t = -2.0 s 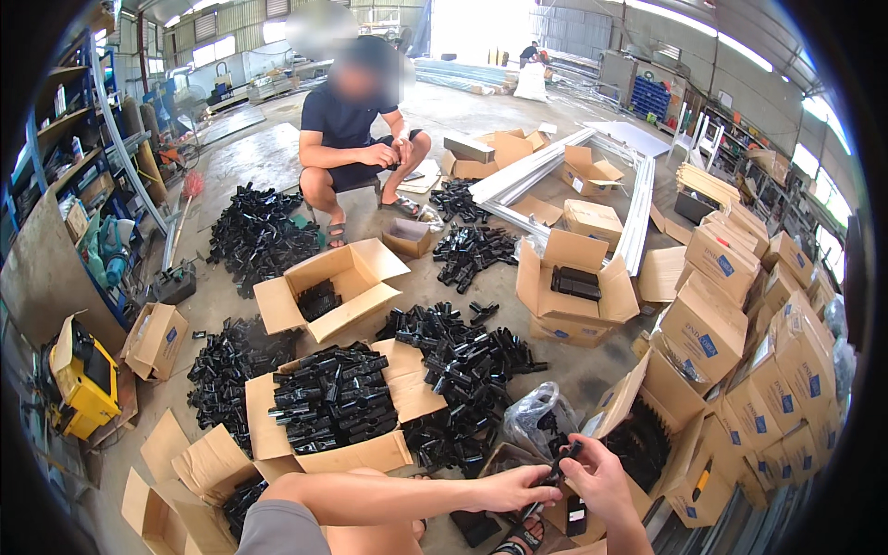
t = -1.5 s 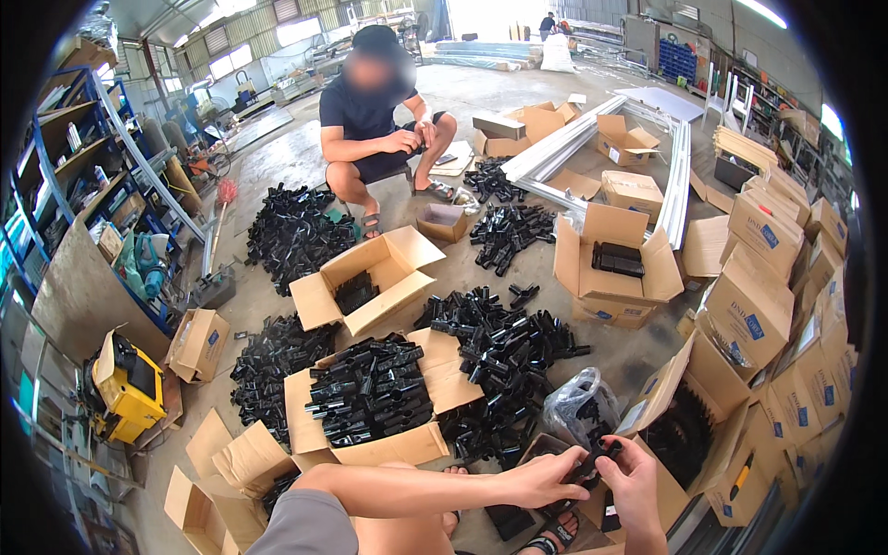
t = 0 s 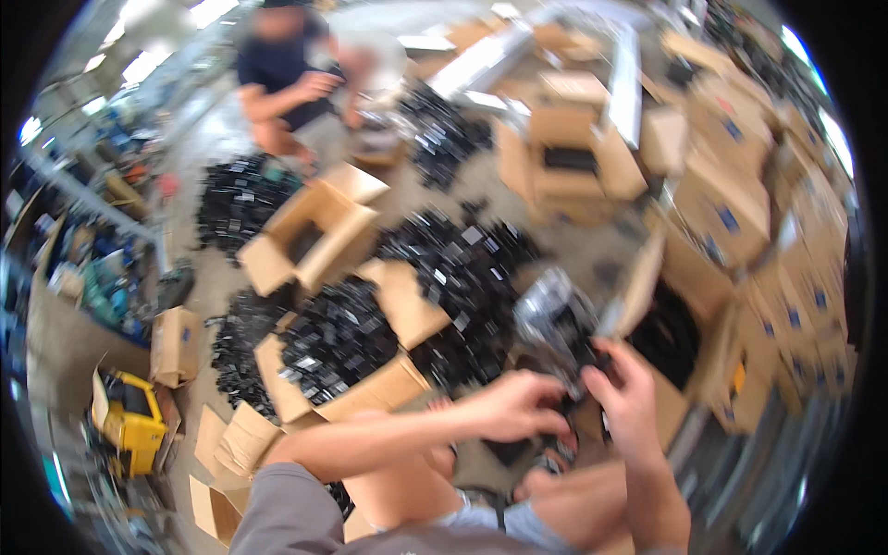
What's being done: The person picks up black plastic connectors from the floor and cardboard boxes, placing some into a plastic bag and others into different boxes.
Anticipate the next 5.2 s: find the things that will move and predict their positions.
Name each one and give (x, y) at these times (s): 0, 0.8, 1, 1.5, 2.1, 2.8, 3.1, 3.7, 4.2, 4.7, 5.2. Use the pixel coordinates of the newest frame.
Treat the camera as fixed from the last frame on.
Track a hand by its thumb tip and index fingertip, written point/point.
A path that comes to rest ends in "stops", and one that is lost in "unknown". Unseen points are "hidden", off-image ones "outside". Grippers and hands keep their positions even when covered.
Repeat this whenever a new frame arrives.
black pipe connector: (580, 384) (581, 383) (579, 387) (491, 324) (473, 351) (479, 348) (477, 349) (493, 359) (509, 371) (520, 374) (513, 340)
left hand: (563, 425)/(565, 404) (566, 430)/(570, 407) (564, 434)/(565, 412) (484, 359)/(480, 331) (459, 376)/(458, 350) (465, 374)/(460, 344) (464, 375)/(460, 343) (475, 387)/(469, 363) (483, 388)/(484, 364) (495, 390)/(496, 369) (499, 373)/(511, 320)
right hand: (586, 372)/(592, 345) (588, 370)/(591, 343) (586, 377)/(588, 352) (567, 379)/(568, 380) (566, 317)/(570, 315) (559, 315)/(565, 317) (564, 314)/(566, 314) (579, 304)/(581, 298) (544, 373)/(545, 363) (539, 379)/(541, 371) (580, 364)/(579, 359)

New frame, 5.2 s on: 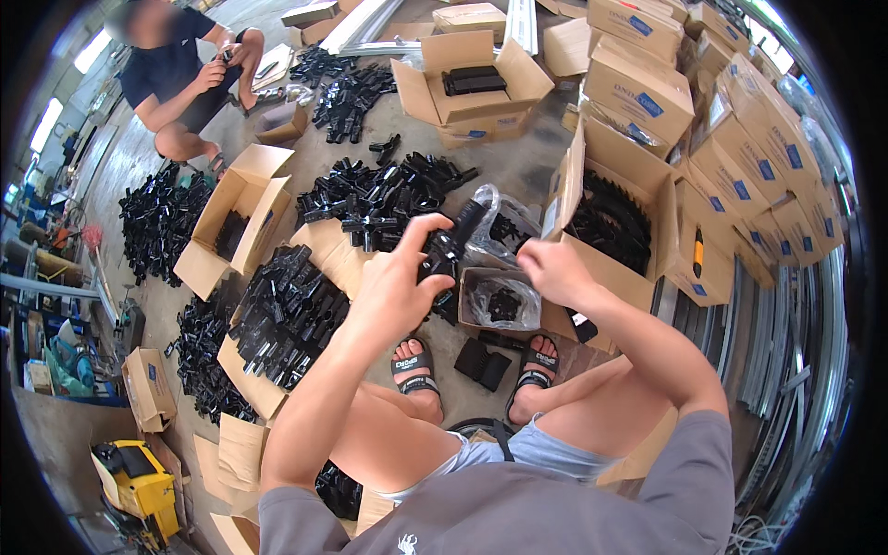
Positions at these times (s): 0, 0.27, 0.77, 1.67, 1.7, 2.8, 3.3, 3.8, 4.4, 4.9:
black pipe connector: (448, 247) (428, 225) (407, 212) (422, 214) (424, 216) (443, 221) (448, 226) (456, 231) (447, 248) (406, 242)
left hand: (444, 285)/(440, 226) (437, 264)/(412, 206) (420, 257)/(388, 205) (437, 258)/(396, 199) (436, 259)/(396, 200) (453, 267)/(424, 205) (457, 272)/(429, 209) (462, 275)/(436, 212) (437, 281)/(432, 227) (399, 238)/(408, 247)
right hand: (527, 262)/(525, 258) (509, 302)/(508, 301) (498, 293)/(496, 294) (445, 200)/(445, 183) (445, 200)/(444, 183) (473, 188)/(471, 210) (477, 190)/(472, 209) (486, 188)/(483, 218) (468, 250)/(467, 208) (411, 291)/(405, 281)

